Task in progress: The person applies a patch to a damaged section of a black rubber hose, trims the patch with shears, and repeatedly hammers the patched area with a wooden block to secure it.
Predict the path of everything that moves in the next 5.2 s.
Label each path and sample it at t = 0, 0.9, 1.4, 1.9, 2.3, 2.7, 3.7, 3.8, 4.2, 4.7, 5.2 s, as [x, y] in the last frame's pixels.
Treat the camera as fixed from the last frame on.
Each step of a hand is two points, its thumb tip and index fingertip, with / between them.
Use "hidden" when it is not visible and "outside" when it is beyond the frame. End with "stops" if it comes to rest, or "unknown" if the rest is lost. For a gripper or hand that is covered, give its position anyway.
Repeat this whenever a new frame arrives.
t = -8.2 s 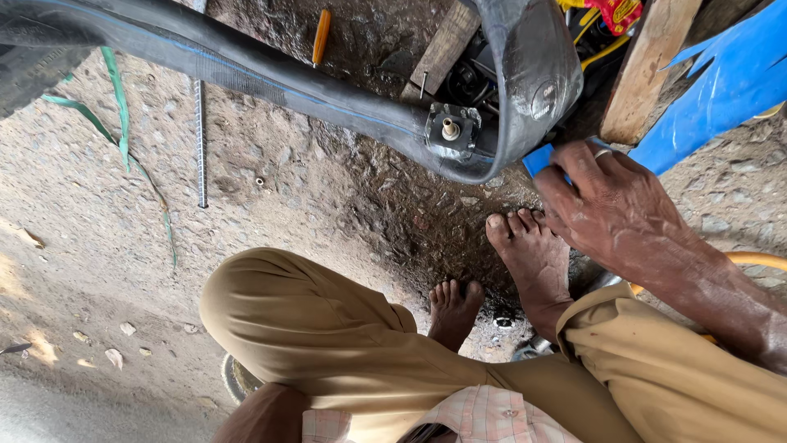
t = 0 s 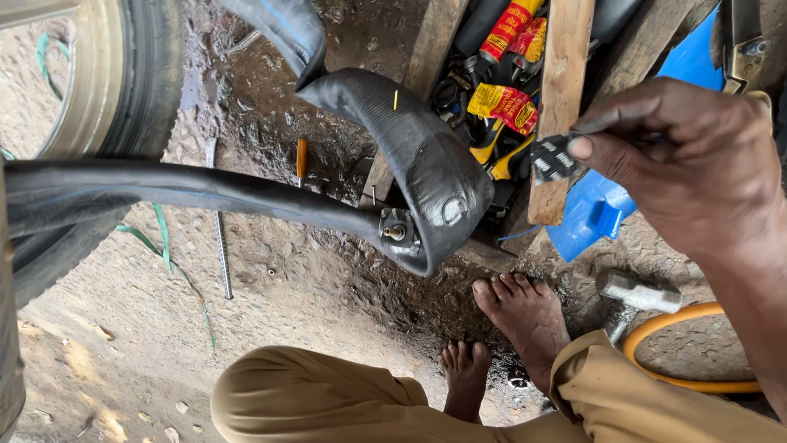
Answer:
small printed repair patch: [555, 158] [488, 160] [561, 136] [630, 106] [597, 118] [604, 121] [782, 84] outside outside [775, 92] [522, 166]
black smartphone: hidden hidden hidden [323, 301] [333, 270] [336, 256] [474, 61] [494, 34] [517, 5] [526, 21] [526, 21]
right hand: [581, 141]/[591, 128] [507, 151]/[508, 140] [596, 124]/[601, 112] [645, 112]/[659, 125] [623, 119]/[643, 118] [632, 120]/[654, 122] outside outside outside outside [557, 165]/[557, 118]

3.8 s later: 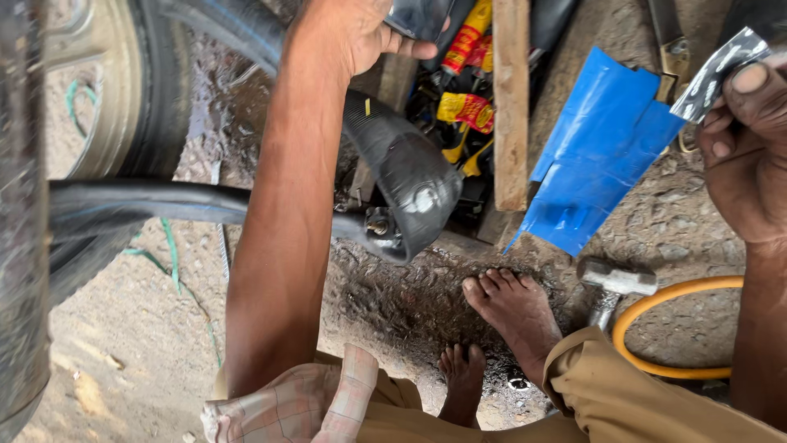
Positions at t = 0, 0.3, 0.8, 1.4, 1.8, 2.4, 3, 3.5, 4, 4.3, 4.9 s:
black rubber inner tube: [416, 175] [416, 175] [416, 175] [403, 181] [391, 190] [384, 187] [383, 189] [383, 189] [380, 189] [382, 187] [384, 178]
small printed repair patch: [718, 76] [734, 81] [690, 79] [458, 151] [420, 174] [383, 193] stops
black smartphone: [416, 41] [453, 22] [463, 36] stops
right hand: [741, 93]/[743, 114] [758, 100]/[754, 119] [720, 101]/[719, 112] [485, 145]/[479, 105] [437, 161]/[441, 155] [395, 185]/[403, 172] [397, 185]/[402, 172] [395, 183]/[401, 173] [396, 182]/[404, 174] [399, 185]/[404, 174] [403, 188]/[407, 173]

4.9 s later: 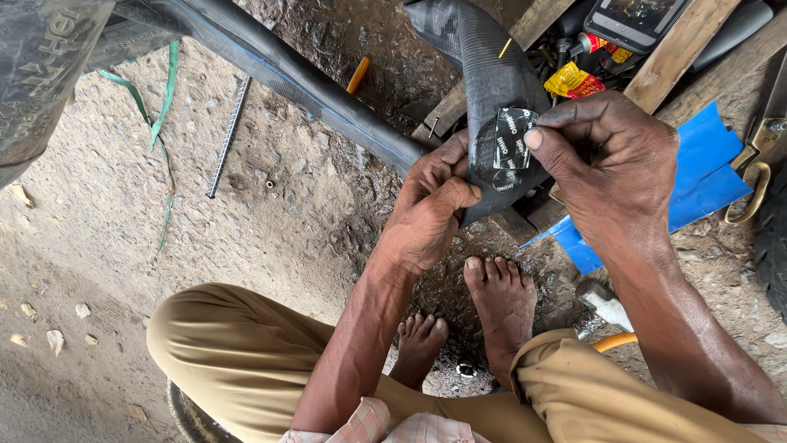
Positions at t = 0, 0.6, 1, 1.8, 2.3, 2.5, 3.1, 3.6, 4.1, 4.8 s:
small printed repair patch: [514, 138] [514, 138] [515, 135] [506, 137] [507, 139] [505, 138] [505, 136] [512, 140] [504, 147] [500, 147]
left hand: [481, 194]/[497, 137] [471, 203]/[498, 141] [475, 196]/[486, 135] [476, 193]/[488, 134] [475, 197]/[491, 133] [476, 195]/[489, 132] [482, 198]/[489, 137] [479, 195]/[491, 140] [471, 198]/[484, 143] [495, 183]/[498, 150]
right hand: [535, 139]/[550, 126] [546, 132]/[557, 122] [542, 128]/[551, 114] [526, 130]/[539, 119] [525, 130]/[541, 119] [524, 132]/[541, 125] [501, 157]/[539, 122] [494, 167]/[553, 106] [506, 175]/[602, 96] [525, 168]/[581, 100]

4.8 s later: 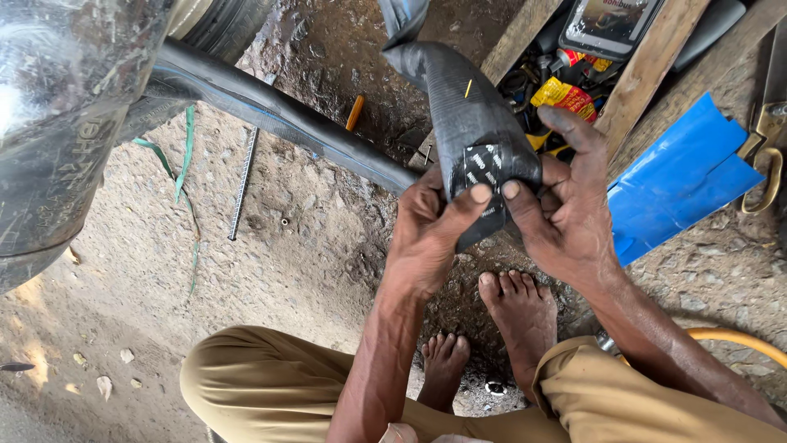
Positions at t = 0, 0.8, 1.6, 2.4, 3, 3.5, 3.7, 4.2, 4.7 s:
black rubber inner tube: [482, 143] [519, 146] [521, 146] [519, 145] [509, 148] [510, 136] [513, 135] [509, 151] [494, 158]
small printed repair patch: [483, 169] [513, 163] [523, 168] [520, 169] [521, 173] [518, 175] [520, 176] [515, 195] [510, 215]
large brass-handled shears: [769, 123] [782, 116] [751, 123] outside [612, 201] [606, 188] [612, 189] [655, 170] [676, 132]
left hand: [480, 204]/[483, 171] [520, 188]/[506, 178] [517, 188]/[513, 187] [514, 190]/[512, 182] [517, 205]/[510, 197] [517, 211]/[511, 206] [516, 212]/[510, 207] [511, 217]/[510, 203] [501, 219]/[501, 185]
right hand: [509, 185]/[554, 116] [762, 179]/[782, 163] [716, 180]/[736, 184] [771, 200]/[766, 215] [590, 258]/[644, 216] [595, 252]/[647, 201] [599, 249]/[657, 198] [648, 214]/[698, 185] [472, 338]/[489, 323]

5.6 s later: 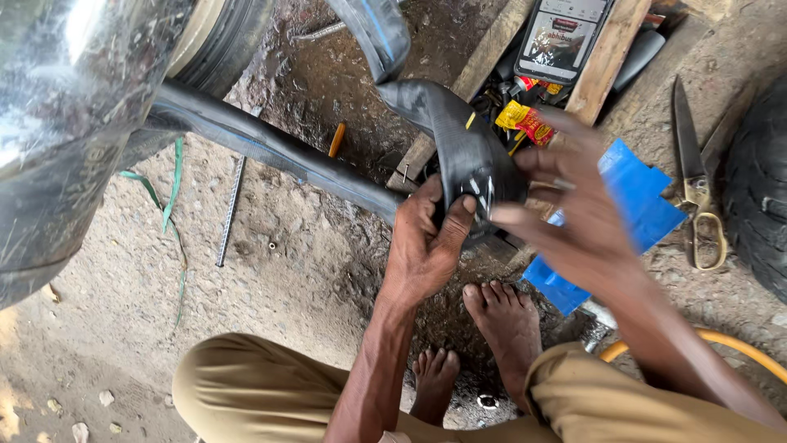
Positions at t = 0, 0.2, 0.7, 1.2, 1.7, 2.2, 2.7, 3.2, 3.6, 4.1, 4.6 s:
black rubber inner tube: [475, 166] [475, 168] [489, 181] [470, 184] [477, 165] [475, 162] [472, 166] [483, 171] [438, 163] [419, 164] [483, 138]
small printed repair patch: [478, 194] [481, 186] [484, 206] [461, 206] [476, 185] [478, 181] [475, 183] [480, 189] [430, 176] [420, 187] [476, 170]
black smartphone: [563, 37] [563, 37] [563, 37] outside outside hidden hidden hidden hidden hidden hidden
long wooden block: [605, 68] [605, 68] [605, 68] [605, 68] [605, 68] [605, 68] [605, 68] [605, 68] [593, 54] [541, 82] [524, 155]
left hand: [467, 206]/[470, 208] [468, 219]/[473, 201] [475, 224]/[482, 202] [452, 227]/[461, 190] [472, 218]/[468, 178] [481, 196]/[469, 167] [494, 196]/[465, 178] [496, 198]/[484, 207] [443, 179]/[445, 172] [422, 172]/[429, 176] [479, 180]/[484, 162]
right hand: [513, 209]/[558, 126] [474, 200]/[526, 103] [608, 49]/[674, 2] outside [465, 310]/[470, 285] [457, 284]/[469, 264] [455, 306]/[464, 288] [497, 237]/[502, 193] [570, 128]/[621, 34] [540, 111]/[535, 59] [518, 149]/[549, 137]

